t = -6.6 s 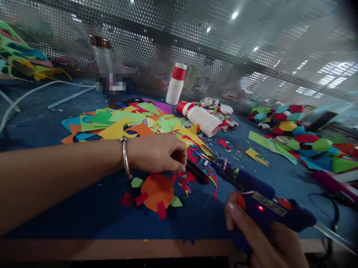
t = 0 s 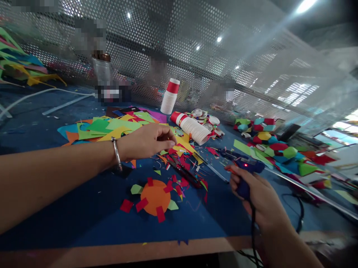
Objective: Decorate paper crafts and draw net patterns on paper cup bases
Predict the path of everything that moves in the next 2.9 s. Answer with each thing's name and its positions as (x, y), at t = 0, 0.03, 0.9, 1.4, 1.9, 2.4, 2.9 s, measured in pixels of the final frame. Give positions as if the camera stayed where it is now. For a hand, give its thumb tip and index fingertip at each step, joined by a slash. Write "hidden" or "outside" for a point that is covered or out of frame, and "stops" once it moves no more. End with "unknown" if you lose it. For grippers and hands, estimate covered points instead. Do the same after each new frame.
blue hot glue gun: (246, 167) (246, 165) (228, 161) (215, 159) (215, 159) hidden hidden
paper cup turtle craft with orange shell: (155, 197) (155, 197) (157, 194) (165, 157) (171, 165) (151, 172) (147, 184)
left hand: (176, 147)/(173, 146) (176, 146)/(174, 144) (149, 215)/(172, 168) (165, 150)/(162, 156) (172, 152)/(172, 169) (156, 167)/(152, 167) (149, 152)/(148, 154)

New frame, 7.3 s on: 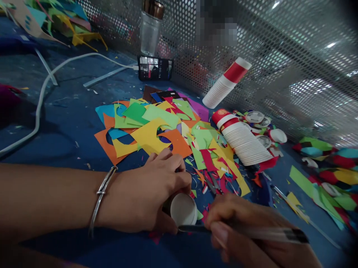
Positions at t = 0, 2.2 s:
black pen with clear barrel: (246, 232) (259, 243)
right hand: (215, 217)/(213, 241) (224, 223)/(224, 245)

